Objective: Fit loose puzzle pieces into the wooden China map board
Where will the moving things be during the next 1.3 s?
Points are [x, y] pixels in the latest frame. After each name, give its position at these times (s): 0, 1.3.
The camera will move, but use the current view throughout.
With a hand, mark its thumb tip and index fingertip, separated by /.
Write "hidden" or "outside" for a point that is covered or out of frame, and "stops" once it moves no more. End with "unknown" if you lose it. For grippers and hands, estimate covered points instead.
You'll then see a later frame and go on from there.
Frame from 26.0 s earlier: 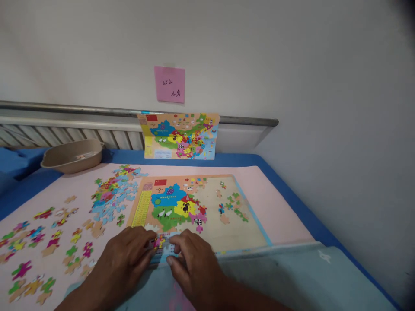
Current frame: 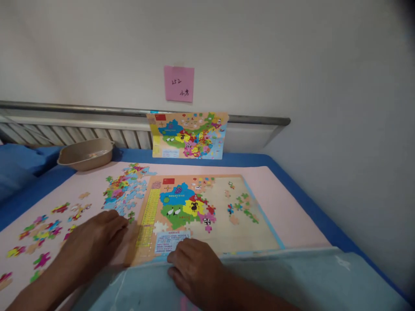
left hand: [126, 227]/[124, 236] [148, 237]/[150, 238]
right hand: [168, 270]/[174, 270] [154, 306]/[166, 296]

